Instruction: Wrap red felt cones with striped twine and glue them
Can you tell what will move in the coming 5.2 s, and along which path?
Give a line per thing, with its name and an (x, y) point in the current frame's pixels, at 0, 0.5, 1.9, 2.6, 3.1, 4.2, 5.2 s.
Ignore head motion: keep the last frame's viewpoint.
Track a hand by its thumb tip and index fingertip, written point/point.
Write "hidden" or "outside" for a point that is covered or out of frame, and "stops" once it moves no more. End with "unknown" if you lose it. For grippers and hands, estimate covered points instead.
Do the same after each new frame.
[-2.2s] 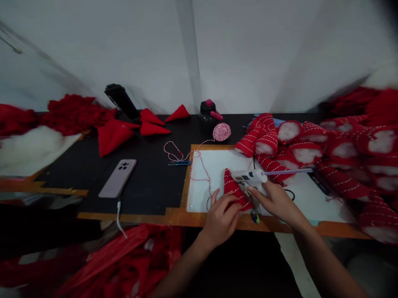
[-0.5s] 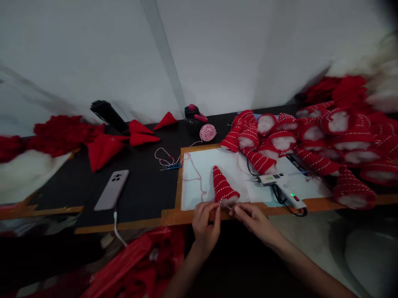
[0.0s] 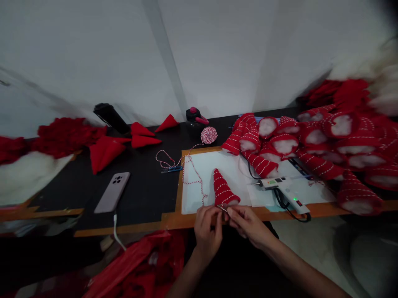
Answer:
white hot glue gun: (281, 185) (281, 185) (280, 208) (274, 208) (300, 193) (290, 193) (290, 193)
small thread snips: (225, 210) (230, 217) (256, 197) stops
red and white striped twine: (200, 180) (201, 179) (192, 180) stops
left hand: (218, 214)/(221, 212) (209, 211)/(211, 210) (226, 197)/(230, 197) (228, 197)/(232, 196) (228, 195)/(233, 195) (229, 194)/(231, 193) (227, 198)/(230, 195)
right hand: (228, 207)/(227, 221) (230, 216)/(229, 228) (279, 224)/(276, 213) (274, 224)/(275, 214) (297, 202)/(299, 212) (237, 198)/(237, 198) (238, 196)/(237, 192)

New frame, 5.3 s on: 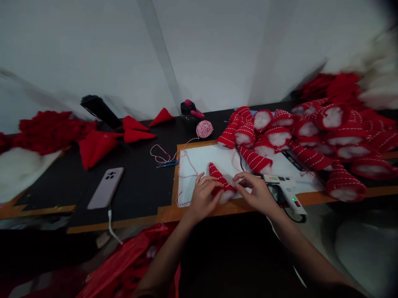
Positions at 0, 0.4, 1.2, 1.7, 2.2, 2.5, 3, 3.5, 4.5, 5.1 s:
left hand: (222, 189)/(223, 187) (220, 190)/(225, 188) (223, 191)/(224, 188) (221, 191)/(223, 188) (219, 194)/(221, 191) (219, 197)/(221, 197) (219, 200)/(221, 203) (219, 198)/(220, 199) (221, 195)/(220, 188) (220, 195)/(219, 187)
right hand: (236, 185)/(234, 182) (230, 189)/(226, 188) (230, 189)/(228, 191) (229, 186)/(227, 180) (230, 195)/(225, 181) (230, 195)/(226, 184) (230, 198)/(225, 187) (229, 197)/(226, 184) (227, 196)/(224, 190) (227, 194)/(223, 190)

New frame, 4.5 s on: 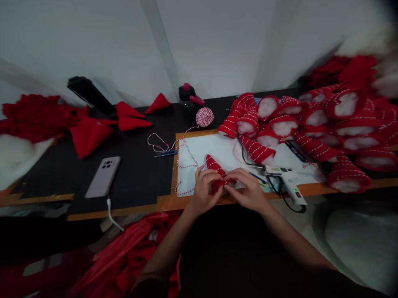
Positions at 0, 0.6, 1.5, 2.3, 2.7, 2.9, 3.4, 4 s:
twine-wrapped red felt cone: (216, 170) (215, 170) (218, 172) (215, 175) (214, 173) (213, 173) (213, 174) (212, 181)
left hand: (221, 186)/(220, 179) (220, 185)/(219, 178) (221, 186)/(219, 181) (217, 189)/(218, 186) (217, 191)/(216, 185) (217, 190)/(217, 184) (216, 192)/(219, 184) (212, 199)/(209, 185)
right hand: (227, 187)/(225, 181) (228, 185)/(223, 181) (234, 185)/(231, 175) (232, 189)/(228, 174) (227, 193)/(222, 178) (227, 192)/(222, 177) (227, 194)/(224, 178) (228, 186)/(225, 181)

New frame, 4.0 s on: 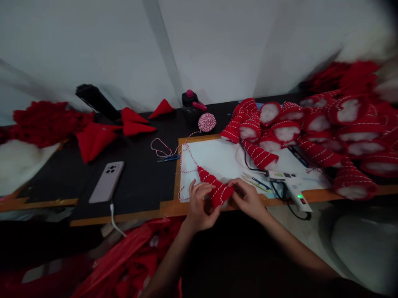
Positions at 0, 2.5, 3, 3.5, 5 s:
plain red felt cone: (136, 129) (136, 129) (136, 129) hidden (223, 169)
plain red felt cone: (162, 108) (162, 108) (162, 108) (148, 121) (170, 138)
plain red felt cone: (132, 117) (132, 117) (132, 117) hidden (146, 146)
plain red felt cone: (99, 138) (99, 138) (99, 138) hidden (111, 167)
plain red felt cone: (83, 147) (83, 147) (83, 147) hidden (116, 146)
plain red felt cone: (113, 127) hidden hidden hidden (179, 176)
left hand: (216, 205)/(213, 191) (111, 116)/(90, 114) unknown

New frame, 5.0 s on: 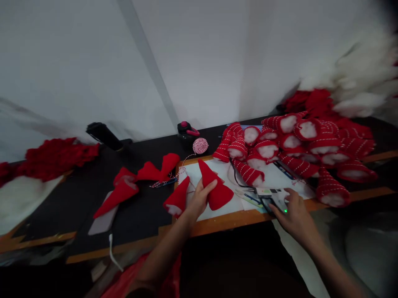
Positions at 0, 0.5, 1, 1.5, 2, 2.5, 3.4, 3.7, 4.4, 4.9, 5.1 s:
white hot glue gun: (275, 196) (285, 189) (260, 166) (238, 183) (233, 184) (242, 185) (241, 183) (258, 184) (265, 186) stops
red and white striped twine: (183, 171) (183, 171) (183, 171) (183, 171) (183, 171) (183, 171) (183, 171) (183, 171) (186, 183) (203, 182) (213, 186)
plain red felt cone: (216, 189) (212, 193) (201, 204) (193, 215) (194, 219) (207, 197) (204, 197) (191, 196) (158, 196) (158, 197) (167, 195)
left hand: (216, 182)/(215, 175) (207, 182)/(216, 181) (196, 188)/(207, 189) (189, 202)/(204, 195) (191, 200)/(208, 199) (205, 190)/(202, 183) (204, 191)/(199, 184) unknown
right hand: (272, 203)/(284, 190) (278, 206)/(289, 194) (247, 182)/(244, 181) (233, 194)/(225, 199) (229, 193)/(227, 206) (237, 197)/(231, 195) (239, 192)/(239, 203) (255, 189)/(267, 198) (172, 212)/(176, 210) (220, 197)/(221, 201) (240, 199)/(235, 199)

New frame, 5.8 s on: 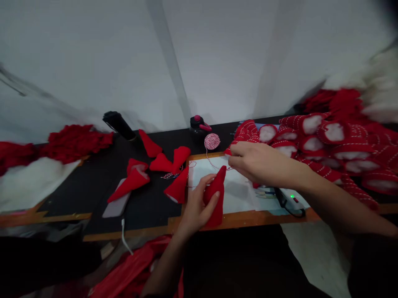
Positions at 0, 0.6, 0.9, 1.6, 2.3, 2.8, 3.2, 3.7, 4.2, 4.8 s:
red and white striped twine: (211, 164) (212, 162) (212, 163) (219, 169) (223, 164) (226, 165) (225, 165) (216, 166) (208, 167) (207, 172)
plain red felt cone: (215, 199) (216, 202) (216, 204) (217, 207) (221, 206) (220, 207) (220, 208) (210, 218) (194, 218) (206, 208)
left hand: (218, 194)/(217, 176) (220, 196)/(220, 177) (220, 197)/(219, 176) (220, 198)/(225, 175) (223, 198)/(229, 175) (222, 197)/(226, 174) (221, 197)/(222, 169) (203, 201)/(199, 172) (185, 194)/(195, 178) (196, 192)/(194, 170)
right hand: (236, 163)/(238, 169) (231, 163)/(235, 172) (233, 164)/(234, 172) (223, 164)/(211, 169) (231, 159)/(219, 164) (233, 173)/(217, 166) (232, 172)/(216, 168) (225, 165)/(219, 164) (219, 168)/(223, 173) (215, 177)/(213, 180)

